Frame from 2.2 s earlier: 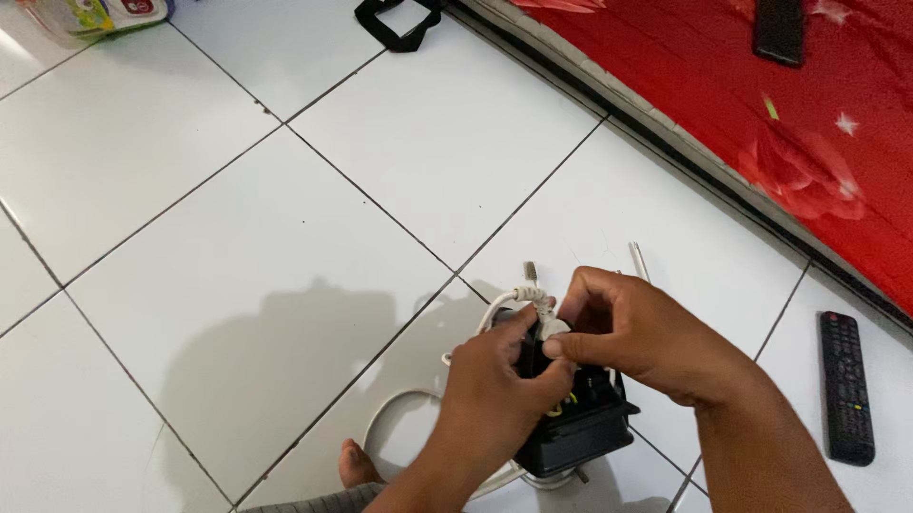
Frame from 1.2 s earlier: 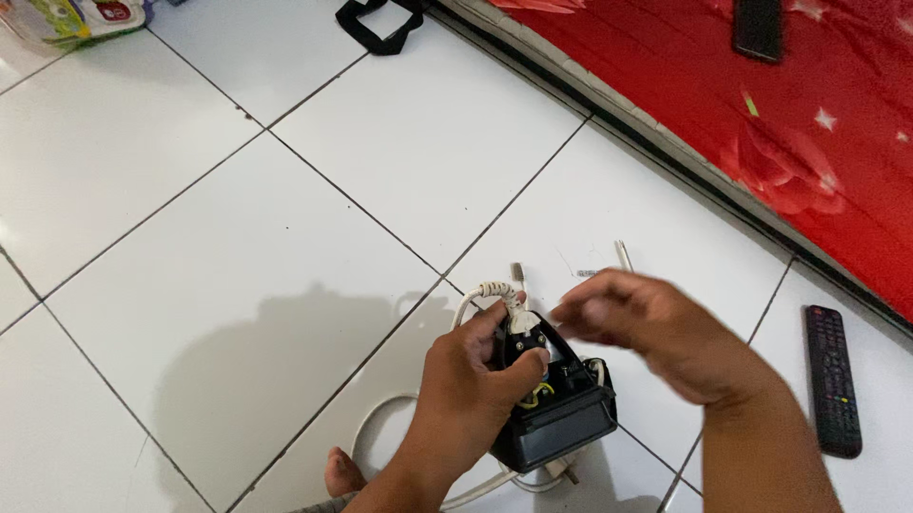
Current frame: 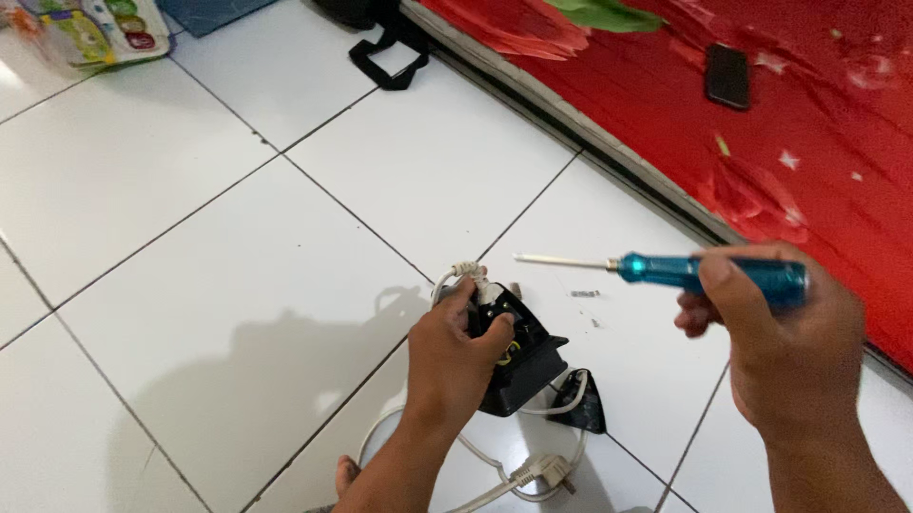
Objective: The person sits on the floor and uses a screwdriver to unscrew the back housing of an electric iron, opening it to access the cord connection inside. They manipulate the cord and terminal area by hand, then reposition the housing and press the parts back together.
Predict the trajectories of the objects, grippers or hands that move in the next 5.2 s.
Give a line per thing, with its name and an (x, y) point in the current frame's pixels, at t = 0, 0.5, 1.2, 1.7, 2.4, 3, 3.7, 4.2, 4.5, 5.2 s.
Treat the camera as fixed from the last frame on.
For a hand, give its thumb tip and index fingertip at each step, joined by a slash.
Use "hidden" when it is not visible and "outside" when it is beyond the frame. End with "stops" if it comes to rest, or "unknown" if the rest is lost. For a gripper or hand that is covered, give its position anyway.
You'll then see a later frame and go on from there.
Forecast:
blue-handled screwdriver: (662, 271) (636, 307) (640, 315) (639, 313) (644, 312) (649, 313) (648, 310) (655, 322) stops
left hand: (507, 321)/(468, 287) (500, 314)/(465, 280) (506, 322)/(468, 286) (507, 323)/(471, 284) (516, 328)/(480, 289) (516, 330)/(477, 287) (519, 330)/(482, 289) (518, 329)/(484, 285) (518, 329)/(489, 286) (521, 332)/(490, 293)
right hand: (711, 261)/(708, 267) (686, 295)/(683, 301) (700, 308)/(719, 316) (744, 290)/(717, 285) (734, 290)/(723, 299) (722, 306)/(736, 276) (694, 303)/(730, 281) (721, 293)/(740, 287) (718, 292)/(735, 284) (711, 289)/(731, 287)

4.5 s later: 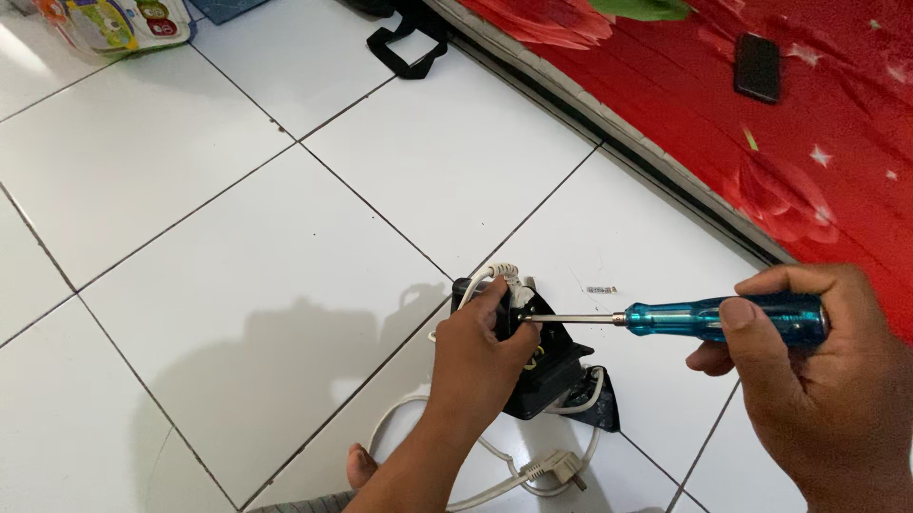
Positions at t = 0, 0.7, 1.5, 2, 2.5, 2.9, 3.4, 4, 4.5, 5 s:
black electric iron with white cord: (539, 353) (539, 353) (534, 346) (537, 347) (534, 345) (528, 340) (534, 344) (531, 342) (529, 342) (522, 336)
blue-handled screwdriver: (671, 318) (671, 318) (664, 322) (667, 319) (661, 331) (654, 318) (660, 316) (659, 319) (658, 322) (648, 328)
left hand: (533, 323)/(504, 280) (535, 327)/(505, 287) (532, 319)/(499, 280) (532, 322)/(503, 281) (531, 319)/(498, 279) (523, 315)/(491, 274) (530, 318)/(500, 275) (528, 317)/(496, 277) (527, 316)/(496, 277) (520, 311)/(486, 270)
right hand: (744, 291)/(761, 284) (736, 288)/(757, 287) (767, 318)/(754, 291) (767, 314)/(763, 317) (739, 327)/(756, 330) (758, 317)/(750, 310) (756, 322)/(754, 293) (752, 315)/(765, 330) (749, 319)/(759, 326) (715, 329)/(739, 337)

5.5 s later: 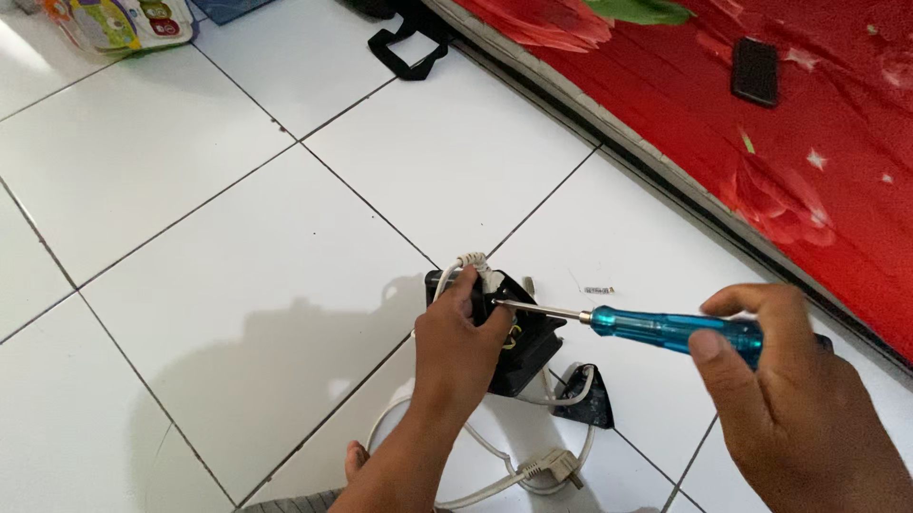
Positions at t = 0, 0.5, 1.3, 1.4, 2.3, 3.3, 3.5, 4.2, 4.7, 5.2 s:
black electric iron with white cord: (512, 332) (520, 326) (534, 334) (535, 335) (512, 311) (485, 290) (480, 291) (471, 298) (477, 301) (476, 303)
blue-handled screwdriver: (632, 325) (633, 264) (624, 239) (636, 254) (631, 328) (587, 335) (578, 332) (567, 344) (572, 345) (564, 350)
left hand: (508, 304)/(471, 267) (480, 266)/(493, 255) (496, 278)/(501, 267) (497, 284)/(505, 272) (510, 263)/(516, 246) (474, 268)/(490, 234) (483, 268)/(478, 237) (449, 272)/(478, 250) (462, 295)/(483, 254) (461, 299)/(482, 260)
right hand: (714, 336)/(727, 324) (689, 243)/(723, 236) (666, 206)/(681, 173) (668, 247)/(696, 206) (672, 335)/(708, 349) (603, 365)/(616, 342) (598, 380)/(605, 334) (578, 372)/(590, 339) (587, 381)/(601, 343) (573, 382)/(579, 348)

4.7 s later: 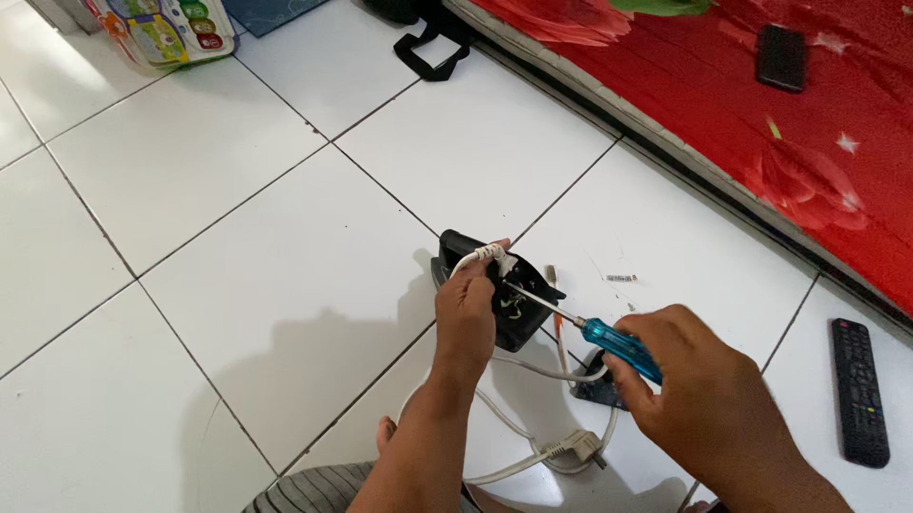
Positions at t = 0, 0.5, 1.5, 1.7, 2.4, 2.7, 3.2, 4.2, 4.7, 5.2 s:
blue-handled screwdriver: (595, 331) (587, 334) (615, 324) (608, 325) (610, 318) (608, 328) (606, 331) (607, 335) (611, 336) (603, 338)
left hand: (486, 284)/(506, 244) (485, 288)/(505, 251) (492, 263)/(504, 246) (493, 265)/(506, 248) (494, 262)/(507, 246) (505, 265)/(515, 250) (506, 268)/(518, 252) stops
right hand: (610, 365)/(624, 329) (596, 365)/(602, 333) (633, 355)/(636, 330) (623, 354)/(624, 326) (630, 355)/(631, 316) (624, 355)/(629, 332) (624, 343)/(628, 340) (618, 355)/(629, 342) (622, 364)/(630, 354) (614, 367)/(627, 356)

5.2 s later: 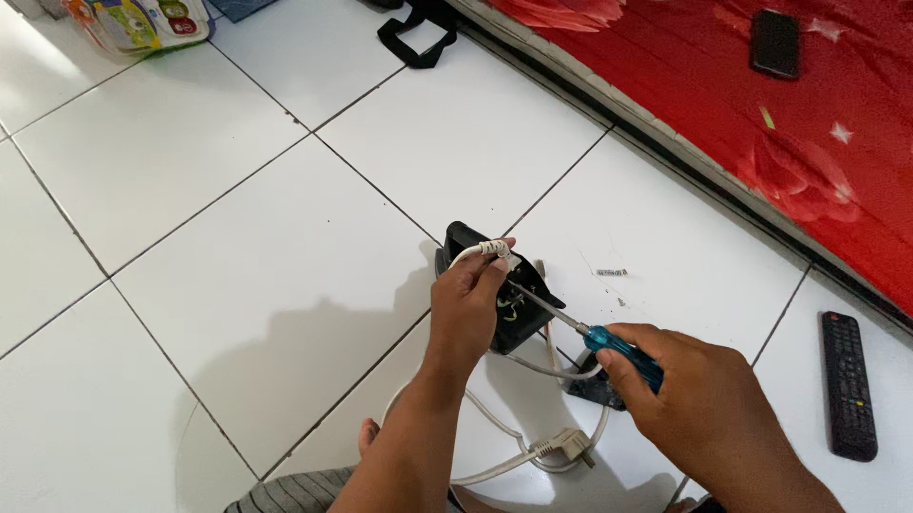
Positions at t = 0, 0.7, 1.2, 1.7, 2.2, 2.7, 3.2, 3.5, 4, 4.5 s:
blue-handled screwdriver: (592, 335) (590, 338) (604, 336) (603, 344) (654, 316) (669, 269) (645, 251) (636, 258) stops
left hand: (499, 262)/(511, 245) (500, 257)/(513, 240) (511, 265)/(523, 248) (515, 270)/(527, 250) (521, 264)/(529, 248) (527, 270)/(538, 256) (530, 283)/(548, 271) stops
right hand: (603, 364)/(616, 352) (617, 354)/(613, 346) (630, 340)/(641, 351) (616, 369)/(622, 347) (682, 346)/(686, 328) (740, 218)/(731, 209) (694, 208)/(695, 188) (677, 223)/(680, 198) stops

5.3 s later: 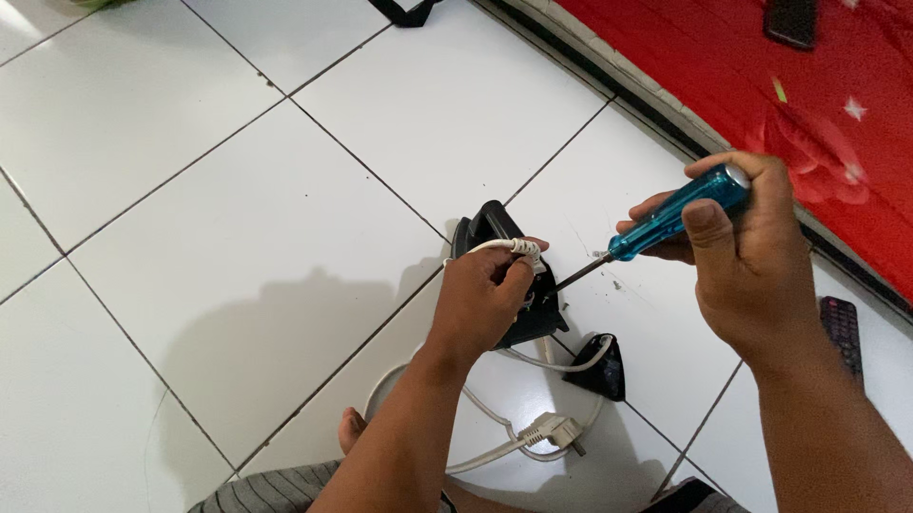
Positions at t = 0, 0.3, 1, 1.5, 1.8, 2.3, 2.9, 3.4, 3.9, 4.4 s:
blue-handled screwdriver: (642, 237) (644, 236) (629, 241) (626, 244) (630, 260) (630, 264) (631, 273) (632, 276) (634, 267) (637, 270)
left hand: (525, 262)/(545, 252) (527, 259)/(548, 248) (532, 265)/(549, 256) (533, 277)/(540, 279) (538, 283)/(548, 279) (539, 288)/(547, 281) (538, 287)/(549, 278) (538, 285)/(550, 274) (538, 284)/(547, 273) (550, 293)/(557, 290)
right hand: (692, 196)/(694, 169) (693, 195)/(695, 169) (663, 202)/(672, 162) (666, 211)/(665, 167) (673, 215)/(681, 229) (675, 224)/(667, 215) (670, 242)/(699, 246) (687, 247)/(722, 275) (670, 257)/(692, 239) (670, 238)/(709, 253)

